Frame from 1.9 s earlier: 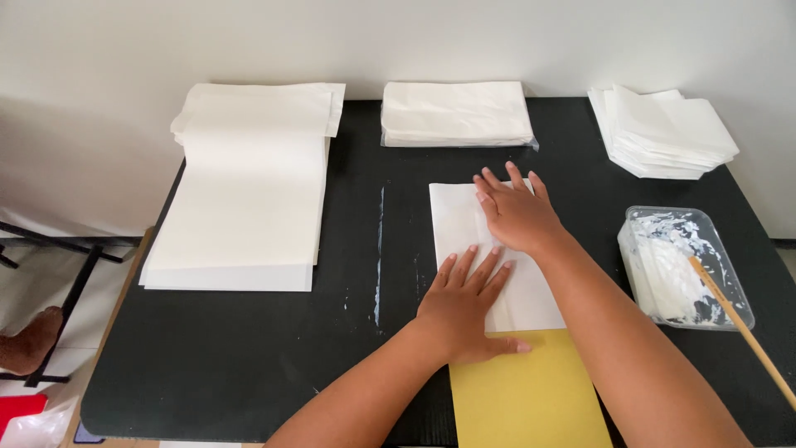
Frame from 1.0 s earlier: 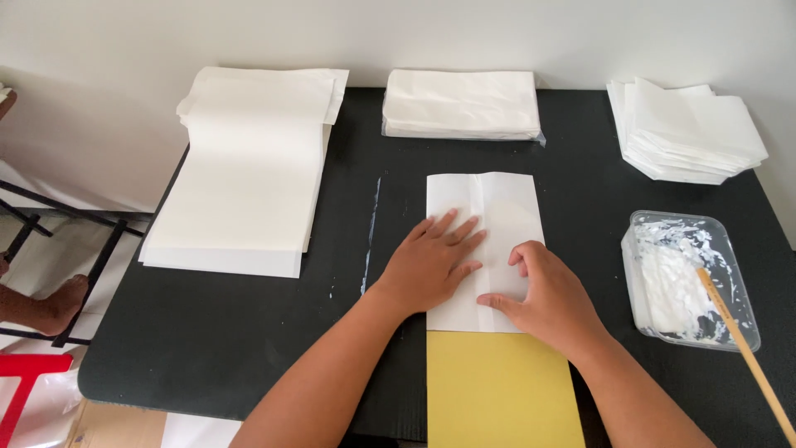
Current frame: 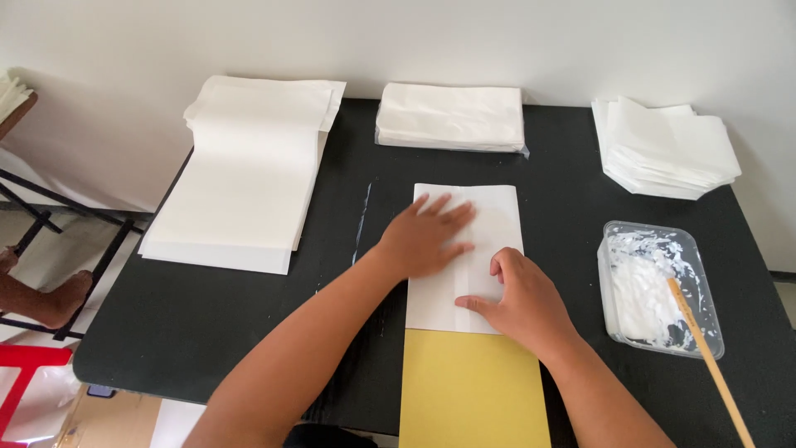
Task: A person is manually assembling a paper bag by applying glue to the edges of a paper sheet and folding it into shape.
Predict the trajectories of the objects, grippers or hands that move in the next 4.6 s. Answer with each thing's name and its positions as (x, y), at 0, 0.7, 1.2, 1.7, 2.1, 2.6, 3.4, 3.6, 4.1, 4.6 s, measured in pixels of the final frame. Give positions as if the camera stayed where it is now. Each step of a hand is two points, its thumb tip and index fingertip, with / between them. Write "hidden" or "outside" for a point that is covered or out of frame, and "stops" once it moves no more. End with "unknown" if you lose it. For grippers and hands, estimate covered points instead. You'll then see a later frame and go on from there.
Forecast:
left hand: (471, 245)/(471, 213) (458, 363)/(462, 306) (467, 364)/(474, 320) (461, 256)/(468, 225) (484, 221)/(484, 185) (450, 363)/(462, 314) (472, 215)/(461, 186) (477, 290)/(474, 245) (459, 308)/(454, 276) (438, 247)/(430, 218)
right hand: (466, 301)/(492, 278) (481, 283)/(493, 282) (486, 285)/(488, 279) (470, 305)/(487, 278) (467, 305)/(490, 278) (481, 279)/(494, 283) (492, 274)/(492, 284) (495, 272)/(491, 283) (487, 280)/(488, 281) (479, 279)/(482, 265)

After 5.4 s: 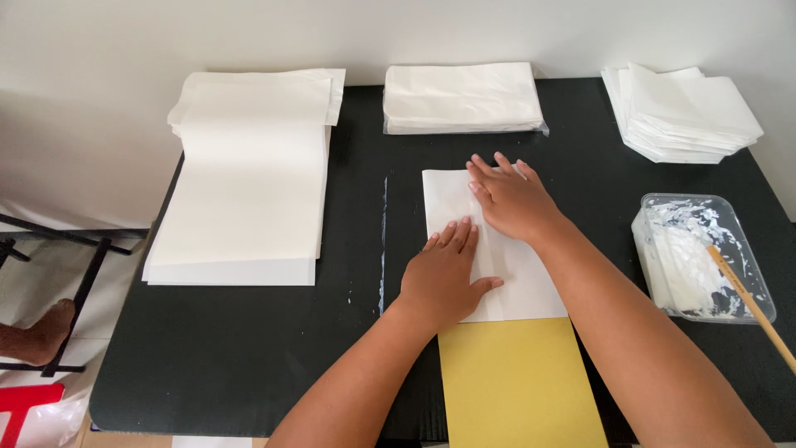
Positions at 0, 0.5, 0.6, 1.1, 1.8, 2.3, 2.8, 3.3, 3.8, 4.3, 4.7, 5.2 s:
left hand: (498, 278)/(475, 230) (480, 259)/(472, 223) (479, 257)/(474, 222) (532, 327)/(490, 327) (506, 304)/(493, 254) (474, 240)/(471, 223) (463, 237)/(441, 199) (461, 221)/(451, 186) (451, 211)/(449, 193) (443, 216)/(448, 202) (445, 226)/(456, 212) (461, 258)/(467, 228)
right hand: (478, 186)/(468, 168) (480, 288)/(490, 196) (487, 254)/(501, 178) (504, 219)/(487, 189) (492, 216)/(471, 185) (514, 203)/(513, 179) (507, 220)/(505, 187) (512, 213)/(522, 177) (519, 217)/(536, 194) (525, 212)/(524, 203) (527, 221)/(517, 215) (534, 246)/(515, 232)

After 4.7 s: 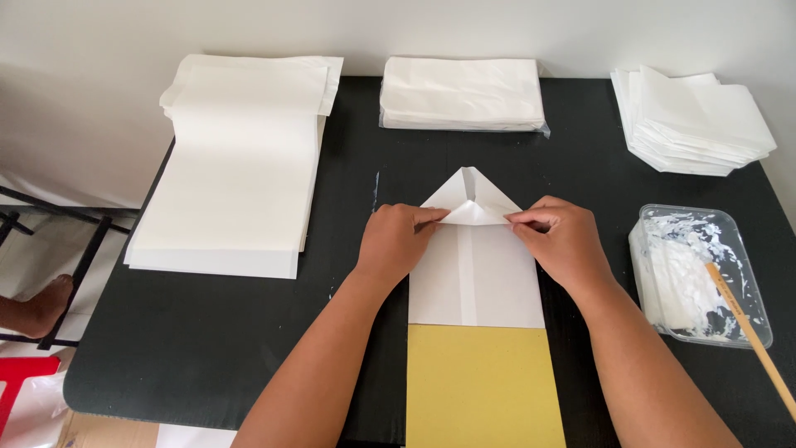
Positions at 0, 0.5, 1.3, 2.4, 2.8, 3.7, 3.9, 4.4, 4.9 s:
left hand: (433, 226)/(445, 212) (445, 261)/(455, 229) (466, 266)/(469, 229) (469, 260)/(477, 234) (463, 259)/(479, 245) (466, 265)/(476, 259) (463, 266)/(477, 257) (458, 257)/(470, 239) (465, 245)/(470, 213)
right hand: (518, 227)/(508, 219) (521, 253)/(504, 237) (507, 269)/(482, 245) (494, 278)/(478, 256) (498, 275)/(478, 250) (482, 294)/(467, 257) (474, 299)/(467, 258) (457, 309)/(467, 253) (469, 302)/(487, 235)

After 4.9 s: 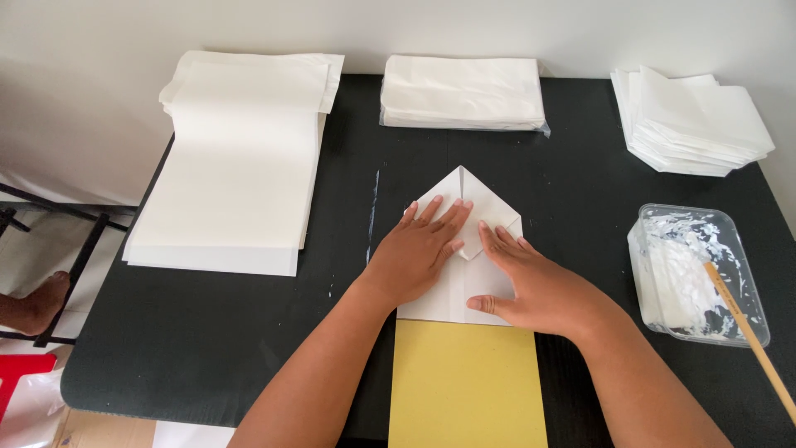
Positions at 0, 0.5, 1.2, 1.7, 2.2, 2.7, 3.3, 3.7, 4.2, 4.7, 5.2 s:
left hand: (465, 243)/(470, 211) (459, 240)/(463, 210) (461, 240)/(467, 210) (459, 240)/(466, 211) (466, 240)/(467, 206) (485, 214)/(483, 186) (494, 245)/(509, 201) (492, 226)/(499, 179) (475, 257)/(462, 184) (469, 255)/(464, 213) (484, 276)/(484, 234)
right hand: (469, 300)/(487, 234) (472, 297)/(476, 232) (469, 300)/(471, 256) (460, 304)/(461, 266) (458, 312)/(466, 260) (471, 313)/(476, 268) (492, 256)/(489, 246) (499, 243)/(503, 225) (466, 265)/(506, 223) (469, 267)/(504, 225) (503, 239)/(479, 205)

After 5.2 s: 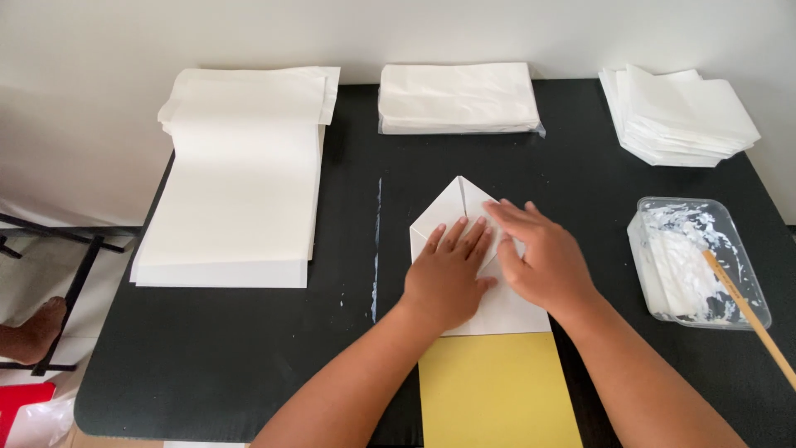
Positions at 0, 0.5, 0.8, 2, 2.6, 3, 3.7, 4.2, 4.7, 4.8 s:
left hand: (492, 277)/(488, 237) (511, 307)/(485, 247) (511, 315)/(485, 245) (478, 261)/(482, 227) (461, 253)/(478, 223) (463, 251)/(479, 225) (468, 250)/(479, 224) (491, 208)/(481, 186) (454, 227)/(444, 190) (471, 253)/(474, 216)
right hand: (508, 241)/(483, 209) (446, 204)/(431, 192) (477, 195)/(459, 172) (509, 274)/(495, 252) (488, 316)/(481, 301) (491, 295)/(487, 261) (490, 300)/(490, 263) stops

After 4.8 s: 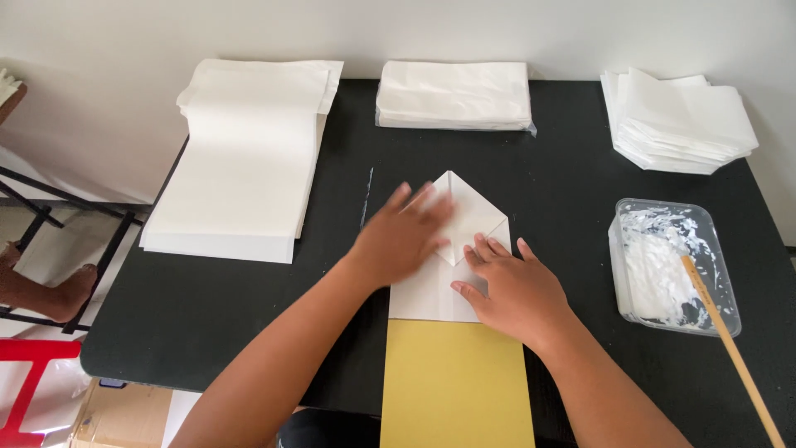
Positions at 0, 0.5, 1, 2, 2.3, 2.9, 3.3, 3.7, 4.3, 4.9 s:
left hand: (448, 240)/(454, 206) (441, 299)/(453, 260) (443, 283)/(441, 237) (435, 229)/(434, 202) (478, 215)/(483, 200) (454, 199)/(450, 173) (400, 227)/(382, 199) (434, 271)/(444, 248) (426, 263)/(439, 250) (428, 260)/(434, 239)
right hand: (460, 286)/(467, 253) (459, 287)/(466, 256) (459, 277)/(465, 244) (444, 293)/(448, 255) (453, 297)/(450, 256) (456, 298)/(450, 256) (453, 296)/(451, 256) (460, 276)/(458, 264) (454, 282)/(446, 262) (452, 277)/(450, 261)

